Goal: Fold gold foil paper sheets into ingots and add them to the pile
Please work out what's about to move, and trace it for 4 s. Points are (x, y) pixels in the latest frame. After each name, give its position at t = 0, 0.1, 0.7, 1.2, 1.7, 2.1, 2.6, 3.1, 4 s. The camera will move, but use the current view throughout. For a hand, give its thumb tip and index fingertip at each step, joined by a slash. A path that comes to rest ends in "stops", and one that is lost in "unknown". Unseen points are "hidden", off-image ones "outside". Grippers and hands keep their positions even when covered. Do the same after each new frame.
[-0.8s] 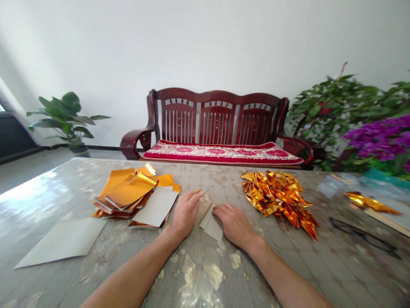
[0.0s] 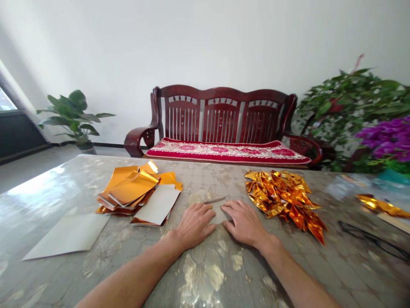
left hand: (216, 225)/(215, 217) (216, 228)/(215, 216) (212, 223)/(213, 217) (208, 213)/(209, 216) (206, 207)/(204, 212) (205, 207)/(203, 210) (205, 206)/(201, 209) (202, 207)/(201, 206) (209, 214)/(211, 215)
right hand: (224, 221)/(220, 209) (223, 218)/(220, 209) (224, 213)/(222, 212) (226, 214)/(225, 209) (226, 204)/(226, 208) stops

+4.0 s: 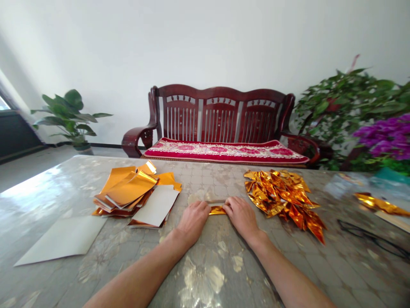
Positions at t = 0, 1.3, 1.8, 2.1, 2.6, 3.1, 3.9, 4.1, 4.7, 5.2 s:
left hand: (208, 214)/(211, 215) (207, 224)/(208, 214) (212, 223)/(216, 223) (209, 219)/(216, 220) (210, 216)/(215, 216) (210, 213)/(208, 218) (206, 211)/(210, 212) (207, 210)/(209, 212) (205, 209)/(209, 211) (203, 210)/(208, 212)
right hand: (224, 204)/(227, 208) (216, 227)/(218, 207) (223, 214)/(218, 209) (218, 215)/(218, 218) (219, 211)/(220, 217) (216, 215)/(216, 216) (219, 208)/(218, 211) (220, 206)/(220, 211) (218, 208)/(215, 209) (214, 209)/(215, 212)

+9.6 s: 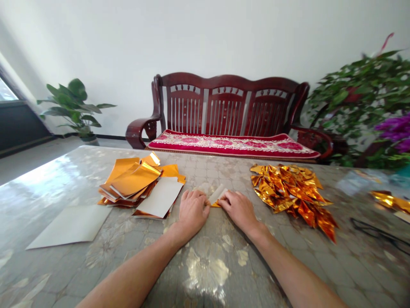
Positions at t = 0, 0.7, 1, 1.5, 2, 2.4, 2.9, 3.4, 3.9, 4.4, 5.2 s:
gold foil paper sheet: (215, 198) (215, 199) (216, 198) (216, 198) (216, 198) (216, 197) (216, 197) (218, 198) (219, 200) (221, 201) (224, 204)
left hand: (207, 204)/(208, 206) (206, 208)/(212, 205) (209, 211)/(215, 208) (211, 210)/(212, 213) (210, 213)/(212, 214) (209, 213)/(211, 216) (210, 213)/(214, 212) (212, 214)/(215, 214) (221, 213)/(218, 215) (222, 215)/(222, 214) (224, 220)/(224, 216)
right hand: (220, 200)/(223, 204) (219, 200)/(223, 204) (219, 199)/(223, 203) (220, 200)/(223, 203) (221, 200)/(224, 203) (222, 199)/(224, 203) (221, 199)/(225, 203) (222, 199)/(226, 202) (223, 203)/(224, 207) (228, 198)/(227, 199) (227, 199)/(226, 197)

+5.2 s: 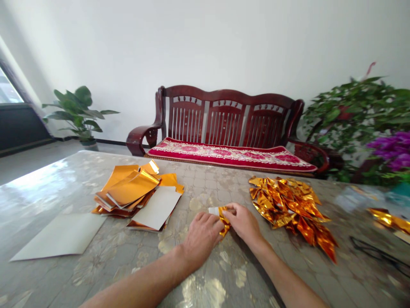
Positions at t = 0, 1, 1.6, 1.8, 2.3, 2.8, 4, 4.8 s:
gold foil paper sheet: (222, 217) (222, 226) (221, 227) (221, 227) (221, 228) (221, 228) (221, 228) (221, 220)
left hand: (222, 235)/(222, 230) (221, 235)/(220, 221) (220, 236)/(220, 222) (220, 235)/(219, 222) (220, 237)/(219, 222) (220, 236)/(219, 222) (220, 235)/(220, 221) (226, 240)/(223, 239)
right hand: (225, 211)/(225, 209) (222, 214)/(218, 214) (220, 216)/(216, 217) (220, 216)/(217, 219) (220, 217)/(217, 220) (222, 217)/(218, 221) (223, 219)/(219, 221) (226, 219)/(222, 226)

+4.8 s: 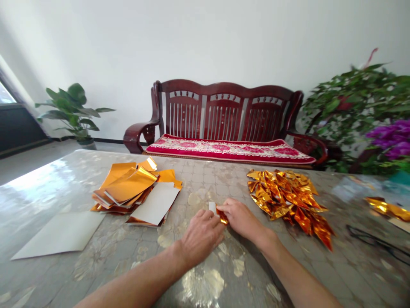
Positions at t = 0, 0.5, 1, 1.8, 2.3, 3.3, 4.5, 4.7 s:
left hand: (224, 233)/(221, 231) (214, 226)/(215, 226) (218, 229)/(219, 225) (214, 218)/(213, 212) (214, 216)/(205, 206) (208, 211)/(208, 212) (207, 220)/(207, 222) (217, 225)/(217, 216)
right hand: (225, 212)/(220, 220) (225, 212)/(218, 211) (224, 214)/(220, 211) (223, 214)/(219, 206) (222, 216)/(221, 206) (224, 211)/(223, 212) (230, 214)/(224, 215) (233, 215)/(225, 218)

